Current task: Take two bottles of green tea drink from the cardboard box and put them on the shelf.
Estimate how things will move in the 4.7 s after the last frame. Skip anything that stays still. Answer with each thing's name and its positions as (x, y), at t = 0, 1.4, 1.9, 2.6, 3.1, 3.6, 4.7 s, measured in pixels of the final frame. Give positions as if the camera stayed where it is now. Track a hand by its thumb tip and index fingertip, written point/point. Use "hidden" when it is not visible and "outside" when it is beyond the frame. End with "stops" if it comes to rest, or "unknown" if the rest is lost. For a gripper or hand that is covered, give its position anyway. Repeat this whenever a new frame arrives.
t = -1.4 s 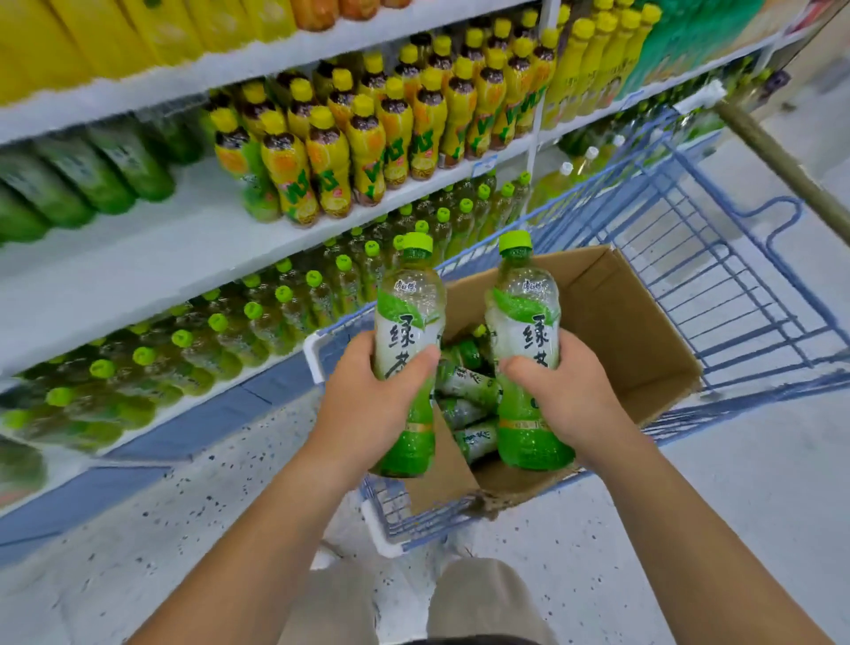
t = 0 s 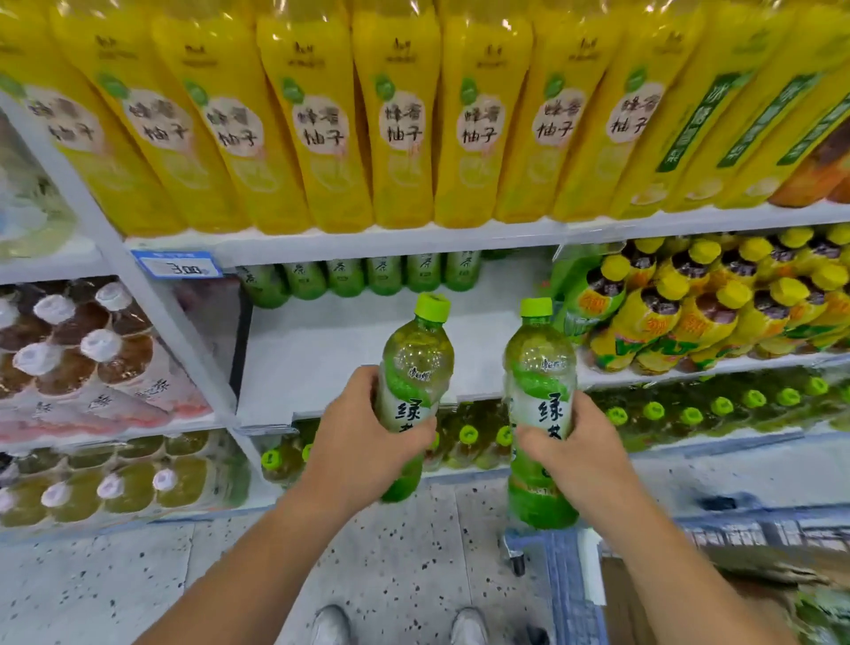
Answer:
green tea bottle: (412, 396) (432, 295) (434, 301) (441, 302) (395, 314) (288, 288) (258, 277)
green tea bottle: (541, 412) (516, 289) (515, 241) (504, 254) stops
left hand: (435, 421)/(408, 390) (447, 357)/(427, 324) (446, 359)/(428, 332) (446, 356)/(425, 329) (383, 366)/(369, 345) (297, 345)/(273, 321) (276, 339)/(247, 325)
right hand: (515, 432)/(529, 408) (489, 331)/(514, 312) (494, 280)/(509, 267) (484, 292)/(500, 275) (370, 360)/(373, 336) (276, 337)/(279, 309) (248, 325)/(262, 305)

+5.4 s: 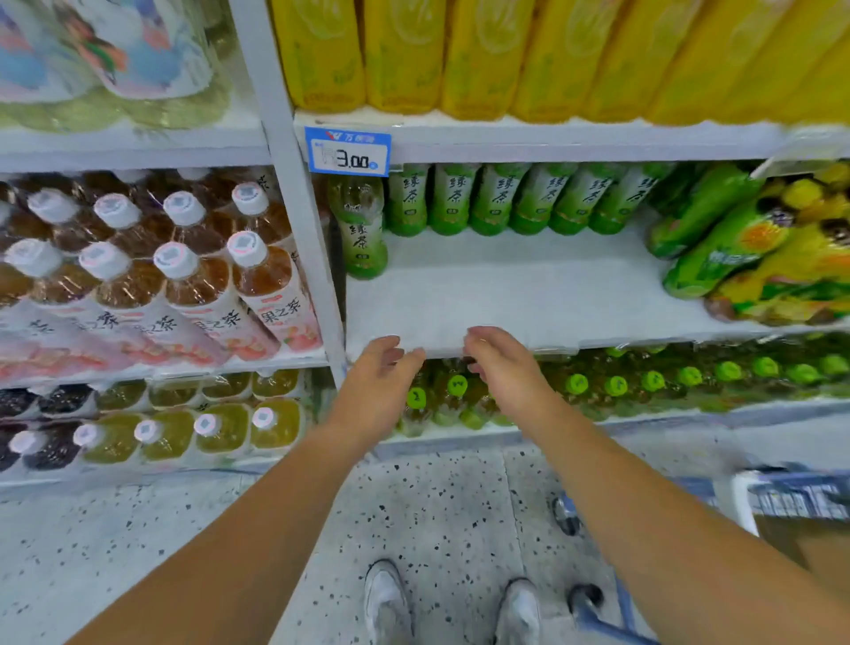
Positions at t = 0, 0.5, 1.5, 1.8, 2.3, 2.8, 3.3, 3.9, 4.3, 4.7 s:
left hand: (417, 341)/(401, 330) (550, 482)/(516, 431) outside outside outside outside outside outside outside outside
right hand: (467, 334)/(465, 328) (638, 521)/(623, 476) outside outside outside outside outside outside outside outside

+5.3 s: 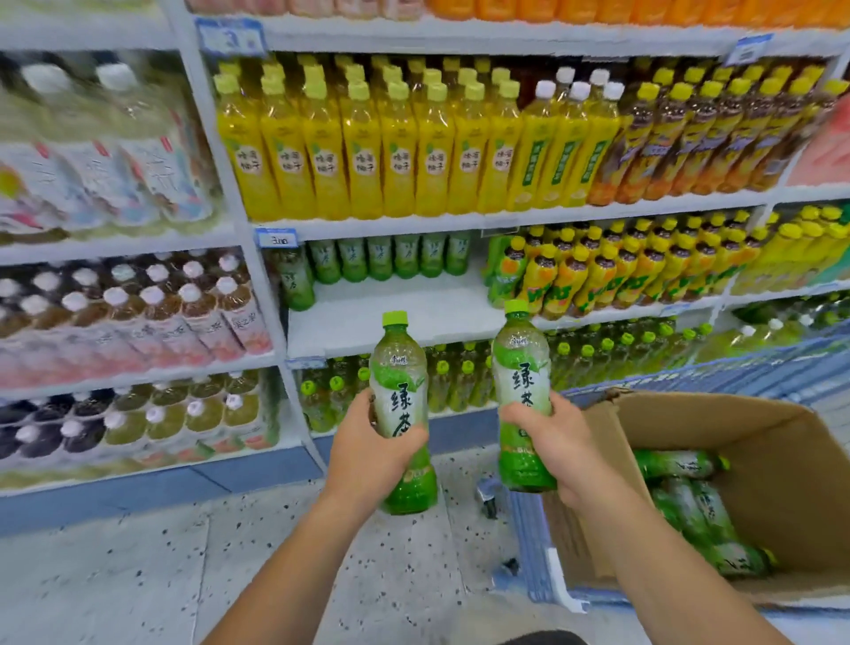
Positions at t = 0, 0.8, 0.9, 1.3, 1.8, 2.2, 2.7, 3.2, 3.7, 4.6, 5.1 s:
green tea bottle: (402, 412) (309, 319) (313, 310) (320, 301) (324, 299) (324, 281) (325, 264) (326, 262) (325, 261) (324, 262) (332, 273)
green tea bottle: (523, 396) (381, 311) (376, 306) (374, 293) (373, 292) (365, 276) (361, 265) (360, 259) (357, 257) (356, 255) (360, 263)
left hand: (420, 424)/(402, 395) (327, 333)/(312, 307) (328, 326)/(316, 302) (333, 316)/(322, 296) (340, 324)/(328, 305) (339, 315)/(328, 303) (335, 296)/(324, 295) (335, 297)/(324, 293) (332, 295)/(320, 300) (326, 299)/(321, 305) (343, 313)/(333, 302)
right hand: (498, 407)/(505, 398) (368, 330)/(372, 316) (365, 326)/(368, 309) (361, 313)/(366, 297) (359, 320)/(373, 294) (354, 306)/(363, 288) (353, 297)/(361, 279) (358, 298)/(363, 279) (357, 295)/(359, 285) (358, 289)/(369, 276) (360, 301)/(372, 287)

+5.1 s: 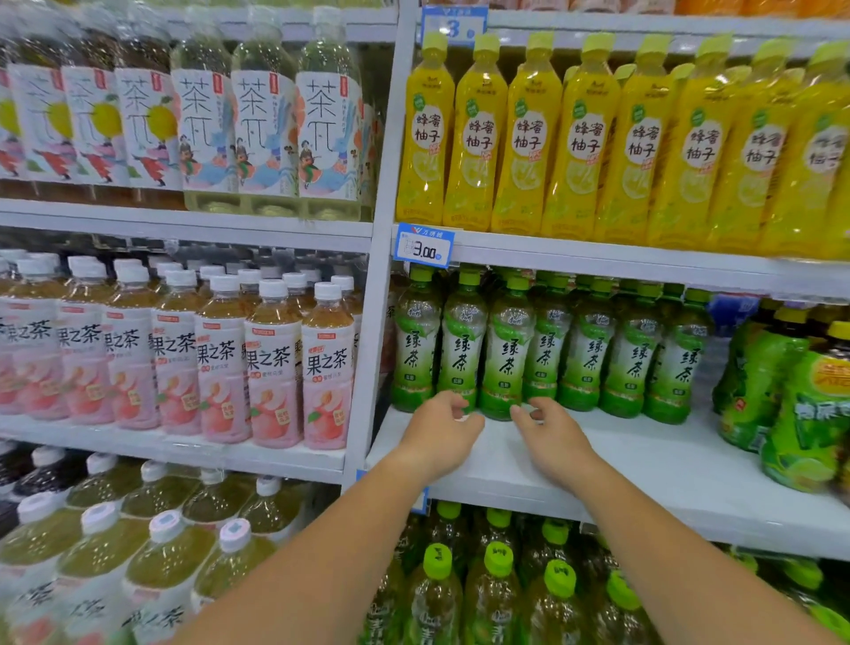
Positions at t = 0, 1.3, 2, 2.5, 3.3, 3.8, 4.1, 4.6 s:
left hand: (481, 411)/(465, 397) (615, 321)/(547, 380) unknown
right hand: (511, 403)/(529, 397) outside/(835, 452) unknown

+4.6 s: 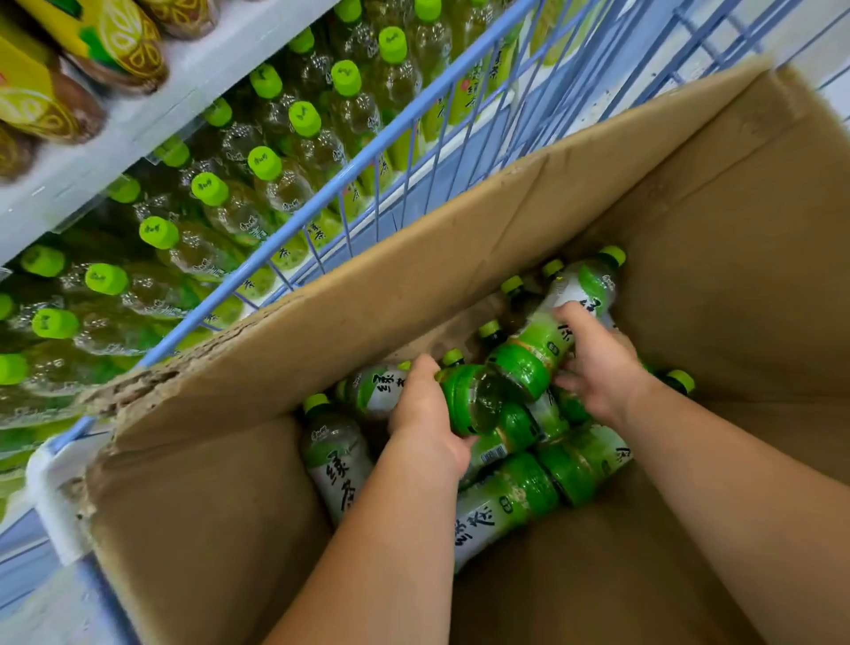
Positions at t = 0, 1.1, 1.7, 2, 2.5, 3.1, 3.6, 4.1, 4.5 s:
green tea bottle: (422, 396) (471, 468) hidden hidden hidden hidden hidden outside outside
green tea bottle: (560, 322) (635, 465) hidden hidden hidden hidden hidden outside outside
left hand: (447, 356)/(454, 375) (513, 477)/(468, 469) unknown
right hand: (548, 310)/(551, 322) (582, 477)/(578, 452) unknown

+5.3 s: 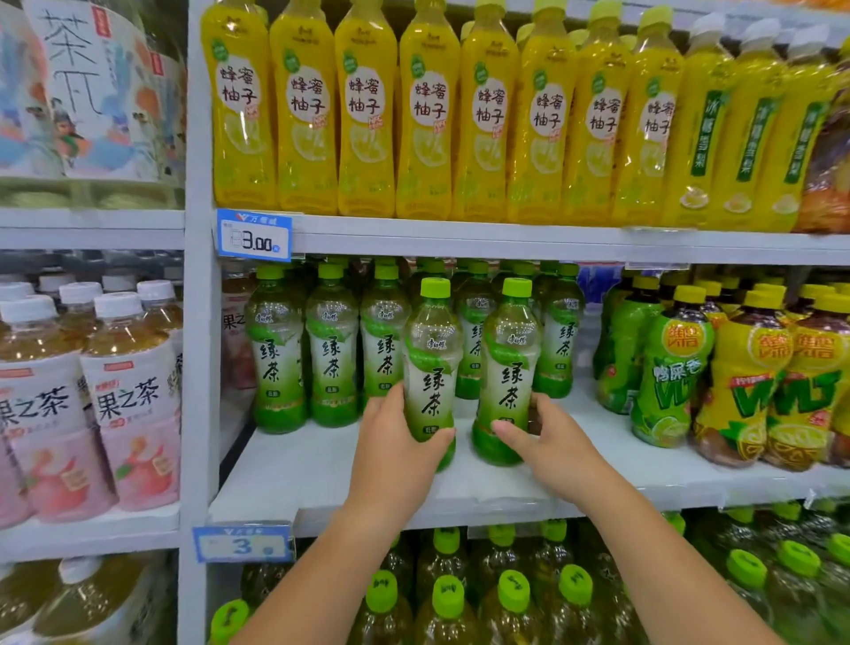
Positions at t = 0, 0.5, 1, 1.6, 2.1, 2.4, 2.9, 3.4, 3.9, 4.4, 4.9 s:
green tea bottle: (432, 372) (441, 356) (440, 356) (436, 350) stops
green tea bottle: (507, 372) (496, 358) (493, 356) (485, 351) stops
left hand: (452, 424)/(425, 385) (460, 404)/(422, 374) (450, 408)/(423, 405) (447, 396)/(422, 411) (448, 390)/(421, 398) (442, 395)/(418, 399) (442, 398)/(421, 401) (436, 402)/(423, 401) (460, 413)/(440, 392) (471, 446)/(459, 436) (525, 475)/(494, 489)
right hand: (492, 422)/(501, 398) (478, 407)/(485, 387) (485, 412)/(494, 391) (479, 405)/(480, 394) (480, 401)/(482, 394) (479, 398)/(479, 398) (482, 400)/(480, 395) (491, 398)/(485, 395) (504, 406)/(503, 396) (546, 438)/(534, 430) (638, 480)/(620, 489)

